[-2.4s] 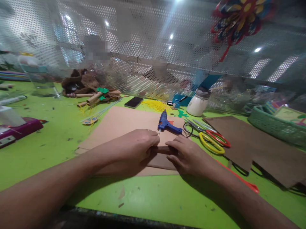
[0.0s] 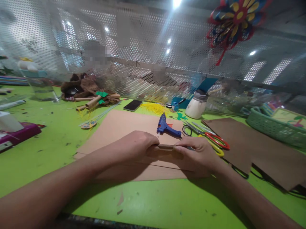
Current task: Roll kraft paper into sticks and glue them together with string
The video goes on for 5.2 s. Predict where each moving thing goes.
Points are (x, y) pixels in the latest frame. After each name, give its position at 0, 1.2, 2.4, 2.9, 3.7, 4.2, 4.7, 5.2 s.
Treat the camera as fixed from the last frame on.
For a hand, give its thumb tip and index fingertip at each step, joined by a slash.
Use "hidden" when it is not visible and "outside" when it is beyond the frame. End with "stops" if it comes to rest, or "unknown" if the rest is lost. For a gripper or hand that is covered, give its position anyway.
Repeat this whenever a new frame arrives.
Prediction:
folded brown kraft paper strip: (166, 148) (163, 157) (173, 152) (183, 165) (157, 158) (157, 161) (158, 161) (161, 158)
left hand: (151, 152)/(152, 155) (154, 153)/(148, 158) (158, 150)/(157, 153) (173, 168)/(172, 174) (153, 152)/(152, 155) (159, 154)/(155, 160) (157, 154)/(155, 160) (152, 155)/(151, 159)
right hand: (177, 149)/(175, 152) (173, 154)/(172, 158) (192, 133)/(177, 139) (180, 170)/(177, 166) (163, 153)/(161, 155) (161, 155)/(159, 156) (161, 155)/(161, 159) (169, 155)/(166, 160)

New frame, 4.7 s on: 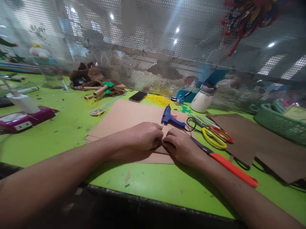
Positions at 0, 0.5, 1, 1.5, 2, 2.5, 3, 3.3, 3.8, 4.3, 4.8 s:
folded brown kraft paper strip: (161, 148) (164, 146) (164, 145) (164, 144) (165, 145) (161, 137) (164, 138) (165, 135) (168, 137) stops
left hand: (160, 141)/(158, 147) (155, 141)/(155, 146) (151, 145)/(153, 147) (154, 144)/(156, 147) (148, 143)/(155, 145) (169, 133)/(164, 144) (173, 131)/(170, 143) (171, 133)/(170, 141) (171, 136)/(165, 144) (166, 139)/(163, 145) (168, 138)/(166, 140)
right hand: (165, 143)/(164, 146) (171, 143)/(169, 147) (180, 148)/(174, 149) (180, 148)/(171, 147) (178, 145)/(174, 146) (178, 138)/(169, 134) (180, 135)/(172, 127) (181, 135)/(175, 124) (176, 132)/(174, 137) (178, 133)/(176, 137) (178, 136)/(176, 138)

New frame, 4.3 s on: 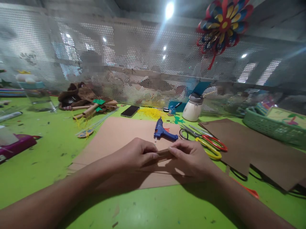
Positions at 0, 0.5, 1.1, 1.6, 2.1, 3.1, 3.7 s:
folded brown kraft paper strip: (163, 153) (162, 155) (163, 159) (162, 156) (160, 155) (170, 156) (158, 164)
left hand: (159, 158)/(157, 165) (161, 157)/(160, 159) (159, 162)/(158, 165) (151, 159)/(149, 165) (150, 156)/(148, 160) unknown
right hand: (171, 151)/(169, 155) (171, 153)/(169, 155) (170, 155)/(169, 161) (171, 154)/(171, 161) (169, 151)/(175, 159) (172, 159)/(167, 157) (161, 160)/(158, 162)

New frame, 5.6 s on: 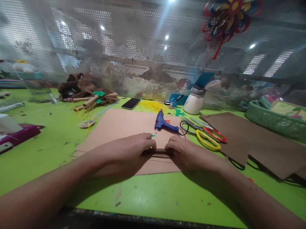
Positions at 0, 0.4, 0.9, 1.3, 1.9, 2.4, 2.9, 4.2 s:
folded brown kraft paper strip: (160, 152) (159, 152) (159, 153) (160, 152) (157, 153) (157, 150) (161, 148) (160, 146)
right hand: (172, 153)/(167, 155) (171, 154)/(169, 157) (161, 151)/(165, 152) (171, 153)/(169, 156) (170, 153)/(169, 156) (169, 146)/(165, 150) (166, 145)/(163, 145) (170, 140)/(172, 148)

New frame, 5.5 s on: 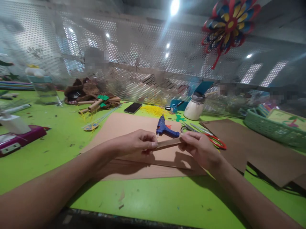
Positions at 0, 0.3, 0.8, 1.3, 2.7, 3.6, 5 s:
folded brown kraft paper strip: (168, 143) (180, 139) (184, 150) (166, 150) (162, 158) (164, 158) (159, 153)
left hand: (160, 147)/(154, 150) (161, 148)/(159, 152) (166, 161)/(170, 169) (157, 135)/(157, 138) (160, 158)/(157, 161) (159, 160)/(155, 162) (157, 155)/(154, 159)
right hand: (184, 134)/(182, 142) (199, 147)/(179, 146) (176, 160)/(171, 160) (172, 155)/(171, 160) (164, 159)/(167, 163) (172, 161)/(172, 164) (162, 156)/(165, 158)

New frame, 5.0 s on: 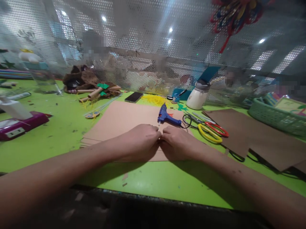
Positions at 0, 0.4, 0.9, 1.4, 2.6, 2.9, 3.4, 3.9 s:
folded brown kraft paper strip: (160, 140) (162, 142) (162, 142) (162, 143) (170, 127) (168, 132) (167, 135) (166, 137)
left hand: (158, 141)/(154, 145) (156, 142)/(152, 145) (153, 143)/(151, 146) (154, 145)/(152, 147) (167, 140)/(167, 136) (175, 128)/(172, 133) (171, 131)/(172, 135) (170, 137)/(175, 138)
right hand: (163, 142)/(165, 144) (169, 145)/(173, 147) (171, 147)/(174, 147) (171, 146)/(172, 148) (169, 123)/(167, 123) (169, 125)/(164, 122) (169, 128)/(163, 129) (167, 130)/(160, 132)

